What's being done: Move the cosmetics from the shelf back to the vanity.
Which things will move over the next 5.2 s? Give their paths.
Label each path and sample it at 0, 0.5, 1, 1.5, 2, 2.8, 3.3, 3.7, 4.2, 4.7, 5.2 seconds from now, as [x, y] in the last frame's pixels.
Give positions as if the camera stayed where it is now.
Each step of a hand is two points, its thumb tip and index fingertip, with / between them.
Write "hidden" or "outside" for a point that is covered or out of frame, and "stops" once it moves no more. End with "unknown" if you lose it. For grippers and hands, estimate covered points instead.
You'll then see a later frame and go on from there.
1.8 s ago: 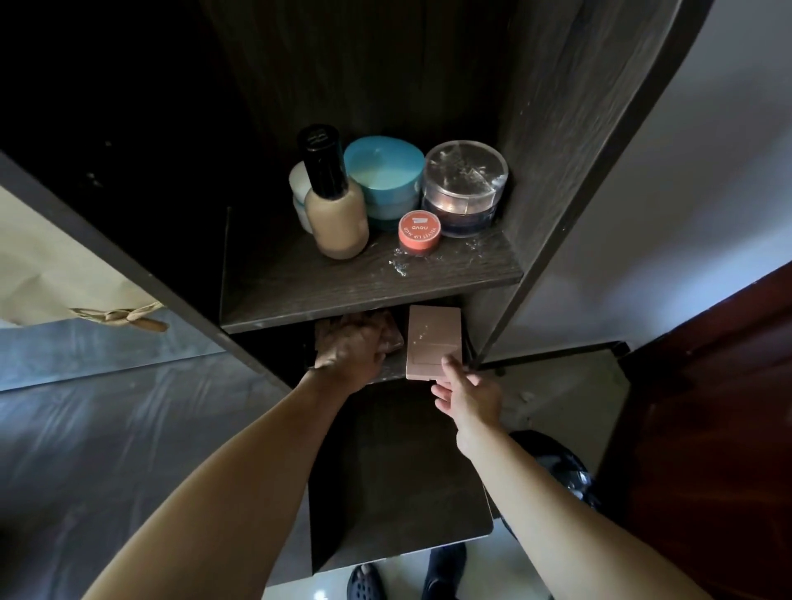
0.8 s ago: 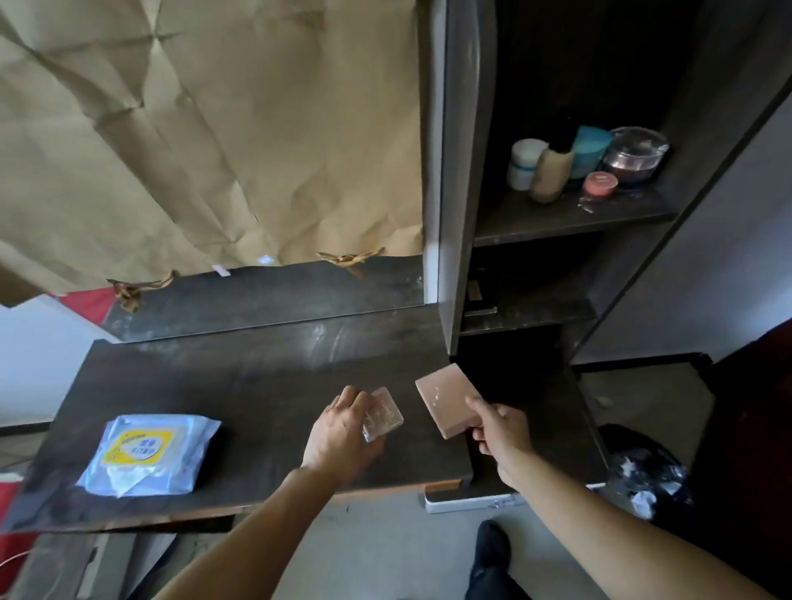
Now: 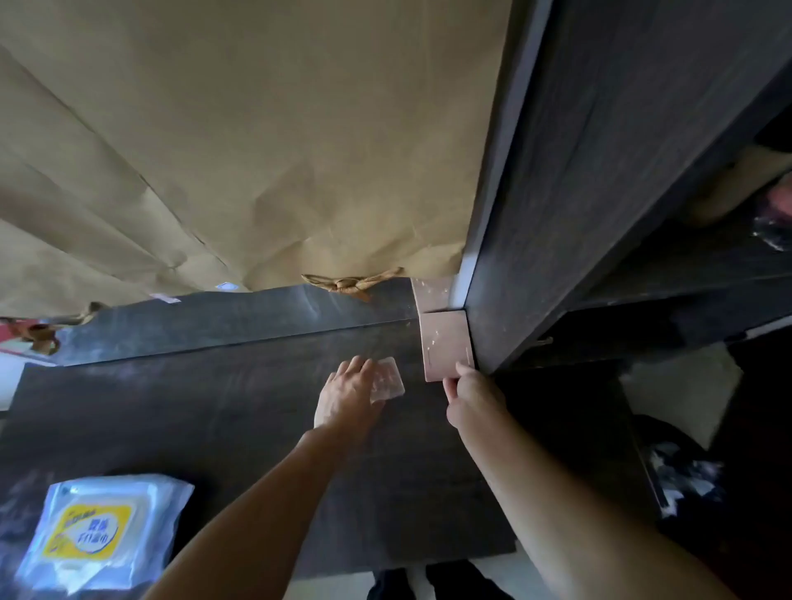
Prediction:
small square pink compact: [384, 379] [399, 342] stops
clear rectangular case with label: [529, 323] [529, 323] [529, 323] [529, 323] [523, 337] [699, 376] [637, 451] [432, 501] [354, 369] [347, 355] [349, 356]
foundation bottle with black cap: [736, 179] [736, 179] [736, 179] [736, 179] [736, 179] [752, 138] [652, 388] [254, 481] [248, 418] [290, 355] [303, 337]
left hand: [379, 399]/[376, 369] [395, 353]/[401, 326] [424, 391]/[431, 377] [503, 401]/[507, 394] [497, 424]/[497, 408] outside/[776, 76] [784, 388]/[681, 338] [248, 485]/[222, 475] [245, 409]/[224, 419] [290, 354]/[282, 348] [304, 336]/[295, 324]
right hand: [453, 359]/[457, 369] [457, 361]/[456, 374] [551, 423]/[550, 431] [554, 330]/[570, 329] [522, 336]/[542, 313] [693, 387]/[697, 380] [634, 458]/[637, 454] [442, 495]/[446, 496] [357, 382]/[365, 379] [354, 360]/[372, 365] [355, 361]/[377, 360]

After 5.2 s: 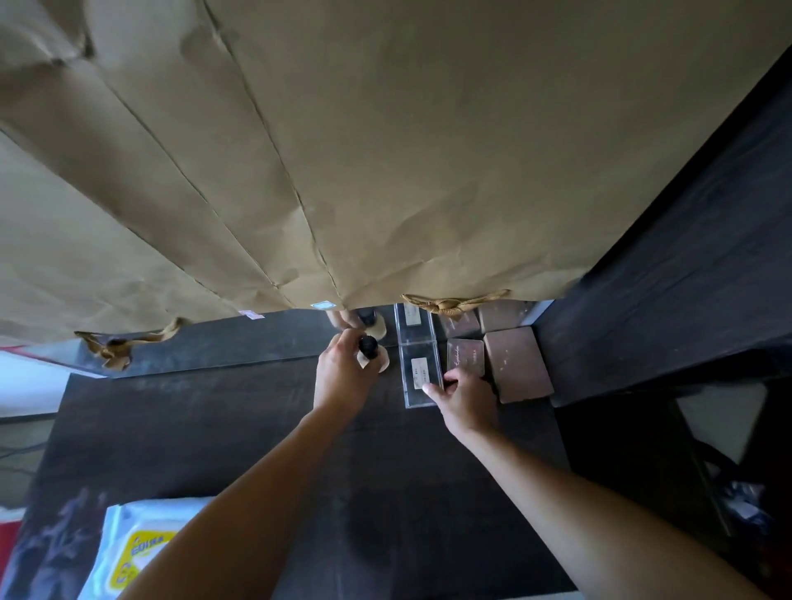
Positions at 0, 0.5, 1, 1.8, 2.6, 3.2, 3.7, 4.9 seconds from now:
small white cream jar: outside outside outside outside outside [192, 550] [257, 413] [288, 379]
small coral blush pot: outside outside outside outside [761, 514] [378, 451] [331, 386] [337, 372]
left hand: [381, 354]/[370, 341] [390, 423]/[389, 407] [739, 497]/[733, 459] outside outside/[573, 593] [216, 555]/[185, 531] [268, 417]/[249, 398] [408, 461]/[405, 458]
right hand: [426, 380]/[445, 378] [523, 433]/[533, 426] outside outside [730, 555]/[759, 508] [360, 471]/[366, 446] [331, 394]/[328, 390] [521, 477]/[521, 450]

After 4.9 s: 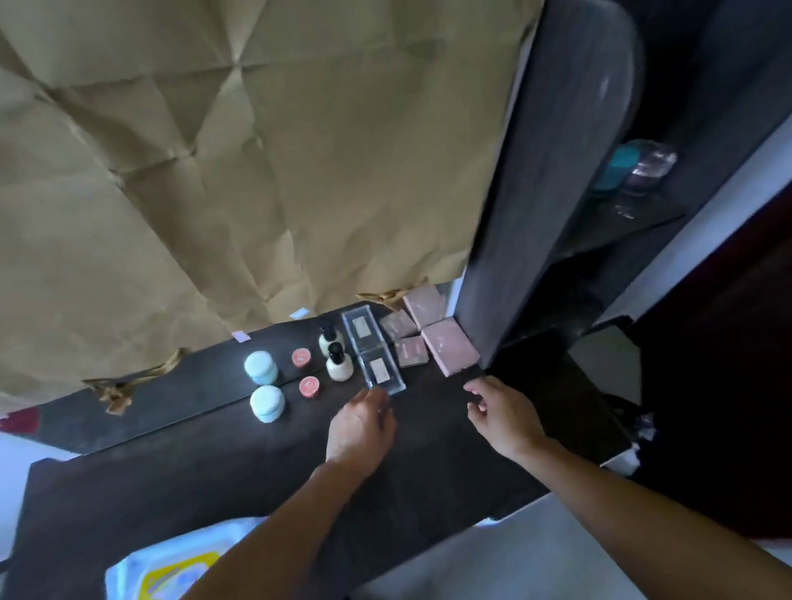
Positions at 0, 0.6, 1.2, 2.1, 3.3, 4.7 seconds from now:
turquoise round jar: [616, 167] [616, 167] [611, 160] [628, 230] outside [157, 445]
clear round powder jar: [650, 165] [650, 165] [644, 163] [643, 188] [313, 478] [222, 425]
blue wet wipes pack: [176, 569] [176, 569] [176, 569] [176, 569] [176, 569] [189, 591]
left hand: [388, 410]/[385, 409] [645, 274]/[641, 253] [626, 168]/[616, 142] [648, 246]/[634, 211] outside [151, 549]/[143, 528]
right hand: [469, 404]/[464, 388] [684, 286]/[685, 266] [681, 176]/[681, 156] [656, 204]/[651, 156] [302, 524]/[285, 462] [245, 521]/[276, 505]

